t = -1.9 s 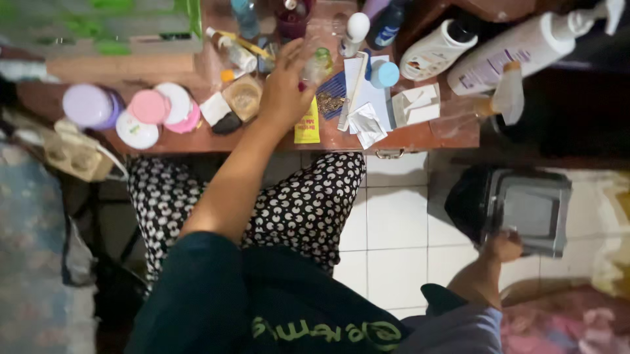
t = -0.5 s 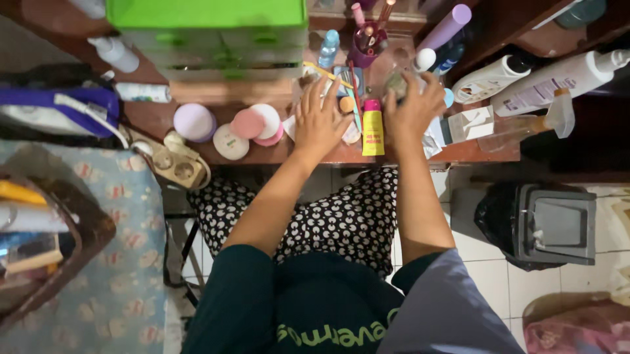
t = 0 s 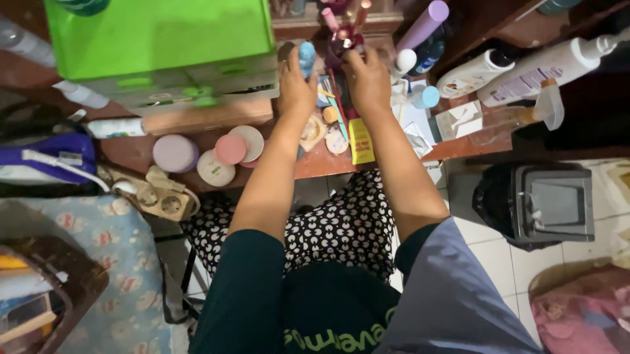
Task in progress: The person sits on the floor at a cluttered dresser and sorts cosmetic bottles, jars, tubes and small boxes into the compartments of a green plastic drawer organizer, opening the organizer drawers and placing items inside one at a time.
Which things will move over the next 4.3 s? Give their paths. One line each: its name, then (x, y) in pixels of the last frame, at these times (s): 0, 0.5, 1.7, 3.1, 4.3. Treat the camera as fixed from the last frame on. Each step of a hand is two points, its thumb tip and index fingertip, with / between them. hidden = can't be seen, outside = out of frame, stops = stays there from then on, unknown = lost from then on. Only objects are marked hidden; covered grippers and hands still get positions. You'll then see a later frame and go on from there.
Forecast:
small blue-capped bottle: (306, 59) (315, 59) (295, 143) (333, 147) (292, 150)
purple cup of makeup tools: (344, 46) (408, 72) (427, 118) stops
white serum bottle with gold collar: (297, 91) (297, 91) (297, 91) (354, 142) (309, 136)
small gold cosmetic bottle: hidden (353, 44) (344, 46) (365, 117) (550, 163)
left hand: (316, 73)/(295, 42) (324, 68)/(306, 46) (304, 153)/(288, 134) (350, 158)/(342, 132) (314, 154)/(302, 134)
right hand: (347, 67)/(348, 55) (407, 99)/(420, 86) (340, 41)/(350, 25) (377, 114)/(372, 100) (560, 169)/(572, 162)

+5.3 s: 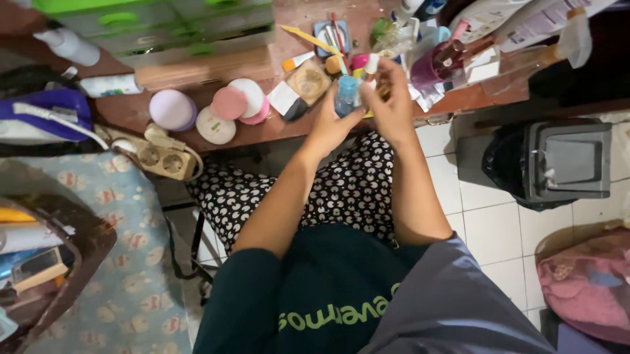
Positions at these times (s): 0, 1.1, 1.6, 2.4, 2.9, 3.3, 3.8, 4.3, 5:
small blue-capped bottle: (345, 95) (268, 133) (263, 132) (287, 106) (293, 87) (308, 108) (286, 68) (275, 88) (278, 99)
white serum bottle with gold collar: (367, 81) (282, 129) (283, 127) (302, 90) (311, 72) (326, 102) (308, 62) (296, 83) (298, 95)
yellow tube with pink cap: (361, 65) (361, 65) (361, 65) (361, 65) (361, 65) (361, 65) (366, 79) (494, 111) (488, 76)
bunch of yellow, teal and red makeup sticks: (330, 43) (330, 43) (315, 37) (354, 63) (399, 11) (467, 51) hidden hidden hidden
red pencil and thin brush: hidden hidden hidden hidden hidden hidden (339, 92) (324, 98) (324, 110)
left hand: (365, 107)/(350, 81) (281, 134)/(289, 116) (282, 136)/(271, 101) (295, 93)/(297, 77) (314, 74)/(306, 54) (326, 112)/(323, 90) (309, 71)/(309, 53) (299, 93)/(296, 67) (301, 102)/(297, 77)
right hand: (365, 86)/(374, 70) (309, 131)/(304, 97) (317, 44)/(334, 20) (350, 58)/(337, 55) (383, 27)/(369, 30) (342, 118)/(333, 93) (360, 93)/(379, 75) (487, 117)/(500, 114) (495, 97)/(509, 93)

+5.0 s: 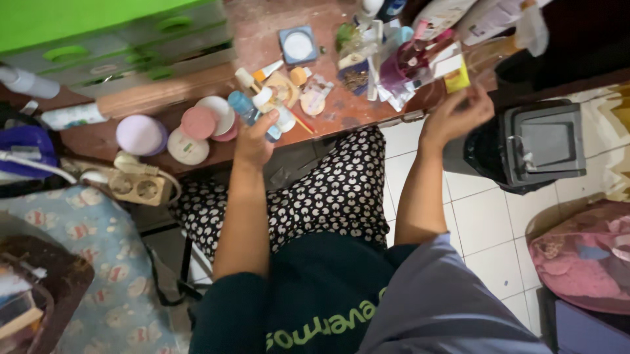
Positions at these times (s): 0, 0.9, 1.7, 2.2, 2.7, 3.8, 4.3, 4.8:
small blue-capped bottle: (250, 112) (245, 108) (223, 137) (196, 146) (262, 109) (236, 123) (239, 125) (237, 128)
white serum bottle with gold collar: (271, 106) (262, 99) (243, 124) (217, 134) (283, 105) (257, 116) stops
blue square compact: (297, 44) (351, 91) (352, 90) (352, 90) (352, 90) (352, 90) (353, 85) (276, 83)
red pencil and thin brush: (298, 119) (293, 116) (274, 136) (249, 144) (306, 133) (288, 125) (293, 133) (289, 129)
small black makeup case: (271, 119) (271, 119) (271, 119) (264, 122) (302, 100) (290, 75) hidden hidden
left hand: (274, 114)/(267, 89) (270, 109)/(263, 94) (252, 136)/(237, 110) (228, 142)/(202, 112) (288, 115)/(276, 86) (256, 121)/(256, 98) (257, 124)/(259, 102) (255, 125)/(256, 103)
right hand: (465, 90)/(478, 85) (354, 111)/(356, 102) (312, 114)/(322, 101) (265, 131)/(267, 110) (313, 92)/(308, 89) (291, 97)/(297, 74) (356, 101)/(362, 94) (290, 38)/(300, 29)

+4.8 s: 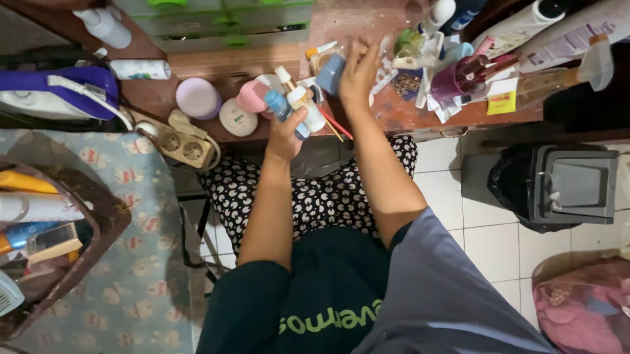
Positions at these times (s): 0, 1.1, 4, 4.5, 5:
small blue-capped bottle: (283, 111) (272, 118) (256, 117) (251, 108) (118, 46)
white serum bottle with gold collar: (303, 104) (294, 112) (277, 110) (274, 101) (155, 36)
blue square compact: (331, 74) (329, 57) hidden hidden hidden
red pencil and thin brush: (333, 121) (322, 129) (304, 129) (300, 117) (207, 52)
left hand: (302, 111)/(306, 91) (293, 120)/(294, 97) (280, 117)/(264, 85) (276, 108)/(268, 83) (146, 58)/(157, 9)
right hand: (354, 34)/(363, 28) (310, 74)/(330, 36) unknown

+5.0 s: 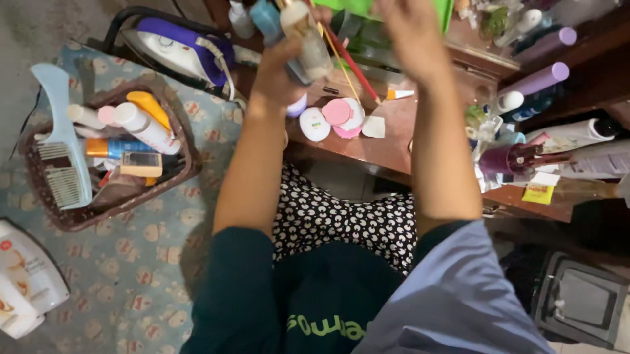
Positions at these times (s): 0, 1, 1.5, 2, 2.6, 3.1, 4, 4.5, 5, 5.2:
small blue-capped bottle: (276, 34) (339, 51) (351, 75) (356, 86) (381, 106) (365, 105) outside outside hidden hidden
white serum bottle with gold collar: (305, 37) (366, 62) (373, 89) (379, 95) (397, 115) (384, 113) outside outside hidden hidden
red pencil and thin brush: (346, 61) (447, 88) (605, 175) (551, 162) (565, 168) stops
black teardrop makeup sponge: hidden hidden hidden hidden (417, 125) (404, 132) (400, 137) stops
left hand: (293, 49)/(314, 20) (367, 70)/(371, 42) (372, 102)/(376, 71) (380, 109)/(384, 83) (394, 116)/(405, 108) (378, 115)/(393, 102) outside outside (309, 28)/(284, 10) (328, 125)/(320, 83)

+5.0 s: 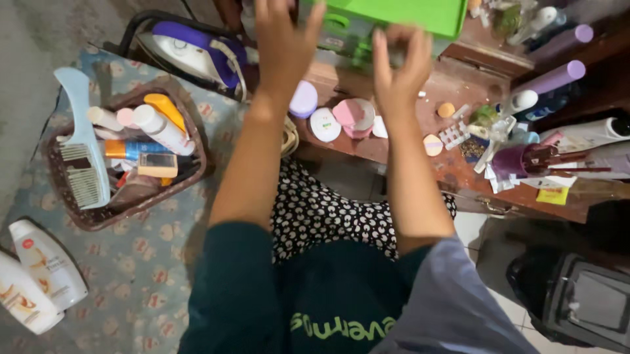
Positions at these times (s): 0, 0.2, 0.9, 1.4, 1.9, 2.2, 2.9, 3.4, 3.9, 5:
small salmon-pink jar: (348, 112) (344, 113) (367, 123) (356, 126) (376, 135) (316, 116) hidden hidden hidden hidden
plain white-lidded jar: (364, 114) (364, 114) (364, 114) (364, 114) (364, 114) (364, 114) (341, 124) (324, 132) (365, 125) (370, 111)
left hand: (321, 30)/(296, 12) (338, 125)/(331, 83) (351, 111)/(368, 106) (349, 109)/(369, 115) (358, 114)/(378, 121) (303, 101)/(310, 101) (361, 133)/(364, 127) (303, 120)/(303, 114) (355, 134)/(351, 124) (349, 121)/(360, 116)
right hand: (366, 40)/(384, 37) (344, 127)/(348, 102) (354, 142)/(370, 119) (355, 162)/(360, 135) (367, 159)/(368, 146) (363, 140)/(388, 116) (356, 149)/(377, 121) (344, 139)/(357, 108) (363, 137)/(378, 117) (408, 111)/(415, 93)

